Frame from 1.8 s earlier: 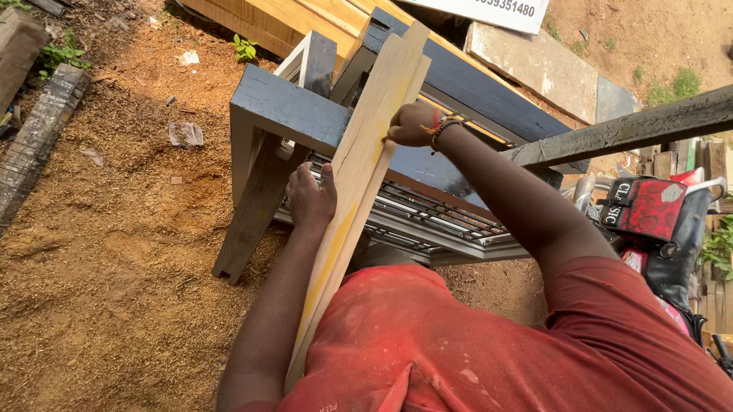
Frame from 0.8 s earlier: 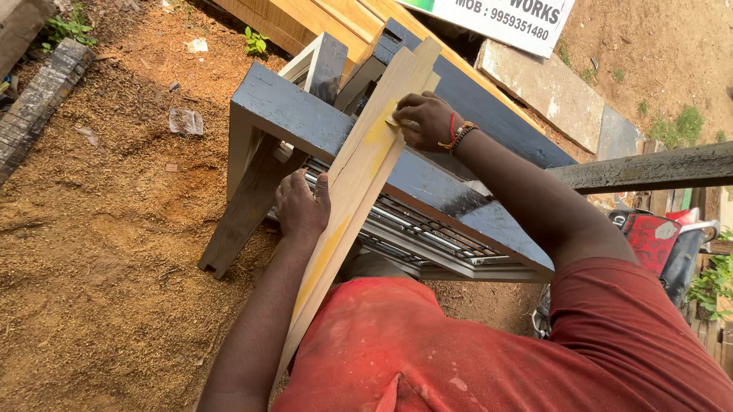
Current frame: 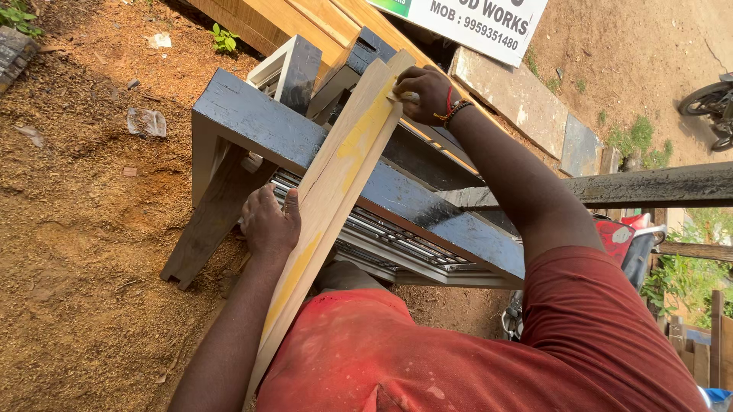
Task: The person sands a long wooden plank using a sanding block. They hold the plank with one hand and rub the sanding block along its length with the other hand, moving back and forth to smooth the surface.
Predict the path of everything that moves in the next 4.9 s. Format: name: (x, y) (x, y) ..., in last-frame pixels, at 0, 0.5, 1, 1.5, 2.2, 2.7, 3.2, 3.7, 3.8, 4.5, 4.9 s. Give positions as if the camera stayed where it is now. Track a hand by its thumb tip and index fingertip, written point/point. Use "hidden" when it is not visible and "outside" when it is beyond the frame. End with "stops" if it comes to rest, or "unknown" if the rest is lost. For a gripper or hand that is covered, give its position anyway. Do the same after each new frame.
blue putty scraper card: (403, 98) (403, 63) (373, 107) (335, 150) (332, 198) (338, 185) (313, 190) (324, 180) (320, 180) (337, 163) (352, 154)
left hand: (296, 190)/(269, 184) (298, 189)/(273, 186) (293, 186)/(277, 183) (280, 182)/(273, 177) (277, 194)/(266, 185) (284, 200)/(272, 193) (284, 199)/(270, 193) (286, 202)/(270, 196) (288, 203)/(273, 196) (286, 204)/(271, 199) (286, 207)/(272, 203)
right hand: (401, 100)/(396, 89) (408, 63)/(407, 63) (379, 96)/(387, 105) (338, 144)/(351, 151) (342, 186)/(325, 178) (345, 173)/(332, 169) (325, 202)/(313, 187) (334, 187)/(322, 179) (336, 185)/(322, 174) (344, 168)/(334, 159) (355, 154)/(345, 147)

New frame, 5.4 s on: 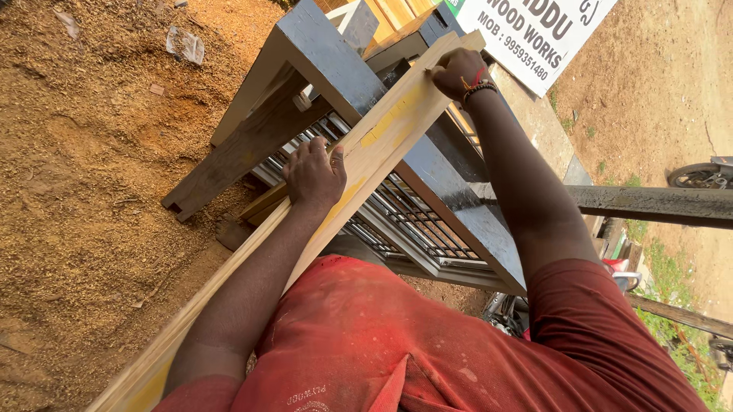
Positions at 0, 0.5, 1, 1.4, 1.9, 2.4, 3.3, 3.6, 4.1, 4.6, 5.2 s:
blue putty scraper card: (432, 73) (394, 112) (365, 169) (437, 175) (474, 147) (477, 145) (489, 134) (480, 136) (470, 110) (436, 141) (469, 153)
left hand: (339, 148)/(320, 141) (330, 135)/(306, 109) (331, 139)/(317, 116) (358, 154)/(335, 132) (377, 168)/(340, 141) (383, 173)/(347, 144) (374, 171)/(340, 146) (373, 170)/(338, 146) (367, 169)/(333, 143) (354, 159)/(327, 132) (341, 154)/(318, 133)
right hand: (440, 72)/(440, 74) (400, 102)/(405, 113) (372, 161)/(360, 162) (456, 167)/(433, 151) (483, 151)/(478, 133) (480, 159)/(477, 147) (477, 147)/(492, 127) (474, 155)/(481, 137) (473, 113)/(472, 113) (439, 151)/(432, 153) (487, 152)/(475, 148)

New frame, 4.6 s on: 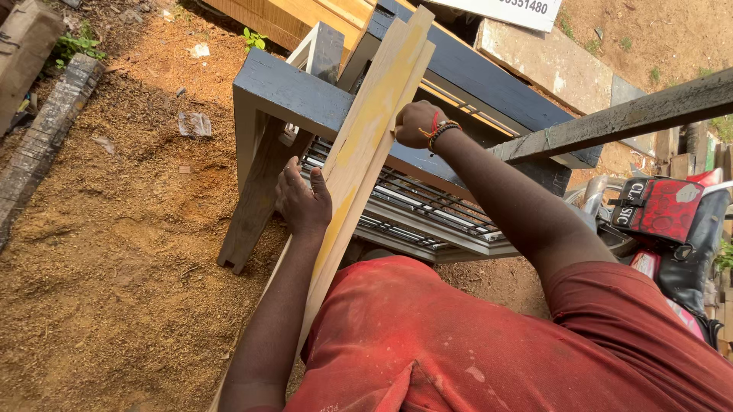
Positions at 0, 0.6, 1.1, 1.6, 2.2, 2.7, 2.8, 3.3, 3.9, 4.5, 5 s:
blue putty scraper card: (397, 124) (435, 119) (426, 78) (426, 65) (429, 59) (444, 53) (438, 59) (439, 49) (450, 68) (431, 91) (413, 147)
left hand: (316, 167)/(293, 156) (308, 168)/(287, 160) (310, 172)/(286, 163) (311, 172)/(288, 165) (310, 175)/(292, 171) (309, 174)/(296, 171) (308, 176)/(296, 172) (309, 183)/(297, 182) (307, 185)/(296, 185) (304, 187)/(293, 190) (325, 184)/(307, 175)
right hand: (403, 130)/(401, 135) (449, 111)/(439, 113) (432, 73)/(428, 73) (436, 61)/(437, 62) (444, 47)/(445, 46) (454, 50)/(454, 47) (454, 49)/(456, 47) (452, 41)/(446, 43) (447, 71)/(446, 56) (429, 92)/(424, 77) (424, 144)/(409, 134)

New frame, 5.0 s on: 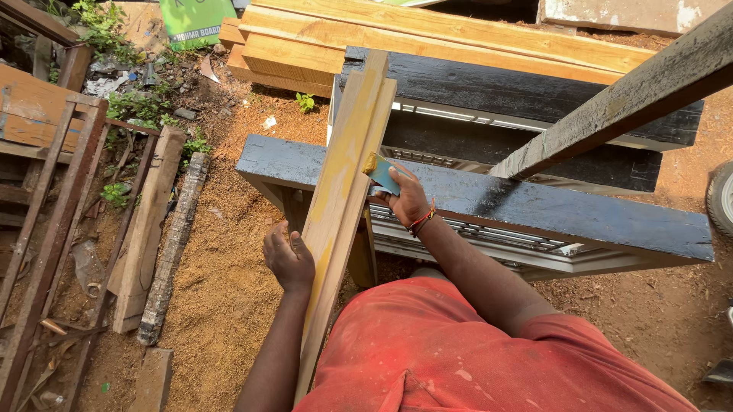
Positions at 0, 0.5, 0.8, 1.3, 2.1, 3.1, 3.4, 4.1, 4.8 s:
blue putty scraper card: (384, 174) (349, 209) (363, 214) (369, 215) (316, 210) stops
left hand: (297, 231)/(290, 224) (354, 209)/(362, 220) (361, 216)/(371, 227) (363, 214)/(375, 219) (316, 211)/(327, 226) (315, 211)/(326, 224) (313, 211)/(323, 225) (317, 210)/(327, 225) (313, 212)/(321, 226)
right hand: (391, 170)/(379, 162) (359, 199)/(346, 191) (380, 191)/(367, 174) (378, 194)/(370, 192) (394, 129)/(380, 109) (399, 136)/(378, 106) (400, 138)/(382, 103) (399, 148)/(376, 121) (397, 152)/(366, 132)

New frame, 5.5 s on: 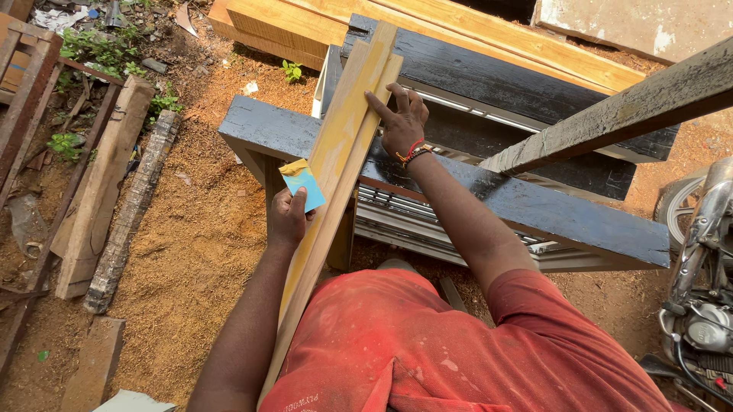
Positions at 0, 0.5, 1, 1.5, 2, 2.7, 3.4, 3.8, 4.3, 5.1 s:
blue putty scraper card: (302, 185) (300, 187) (301, 187) (299, 182) (300, 182) (300, 184) (297, 189) (300, 189) (298, 188) (363, 212)
left hand: (303, 187)/(310, 205) (300, 187)/(308, 204) (301, 190)/(309, 206) (298, 184)/(304, 196) (299, 182)/(302, 193) (300, 185)/(304, 200) (295, 190)/(302, 205) (299, 191)/(302, 207) (297, 192)/(302, 204) (363, 219)/(371, 223)
right hand: (388, 127)/(365, 100) (390, 131)/(359, 109) (395, 134)/(374, 96) (379, 156)/(357, 127) (416, 86)/(425, 39) (396, 107)/(400, 65) (379, 150)/(367, 116) (388, 122)/(406, 80) (382, 127)/(366, 98) (387, 216)/(373, 216)

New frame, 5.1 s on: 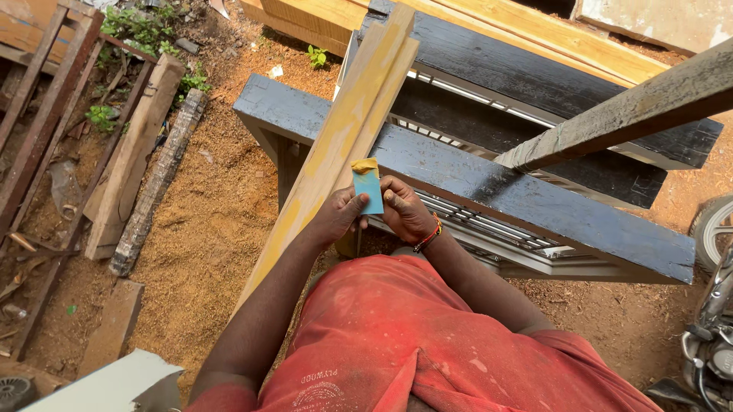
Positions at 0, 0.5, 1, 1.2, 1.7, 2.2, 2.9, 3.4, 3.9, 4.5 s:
blue putty scraper card: (368, 188) (364, 176) (398, 128) (396, 133) (384, 131) (350, 147) (300, 155) (295, 162) stops
left hand: (367, 194)/(375, 201) (364, 184)/(368, 201) (302, 175)/(309, 181) (290, 174)/(298, 176) (290, 174)/(298, 174) (288, 172)/(295, 171) (309, 165)/(313, 181) (302, 168)/(309, 183) (305, 170)/(311, 185) (305, 173)/(310, 190)
right hand: (391, 192)/(377, 191) (375, 176)/(366, 170) (399, 132)/(401, 126) (397, 136)/(397, 128) (385, 135)/(381, 116) (358, 156)/(352, 135) (388, 130)/(394, 107) (384, 154)/(378, 118) (391, 151)/(391, 115) (386, 153)/(382, 118)

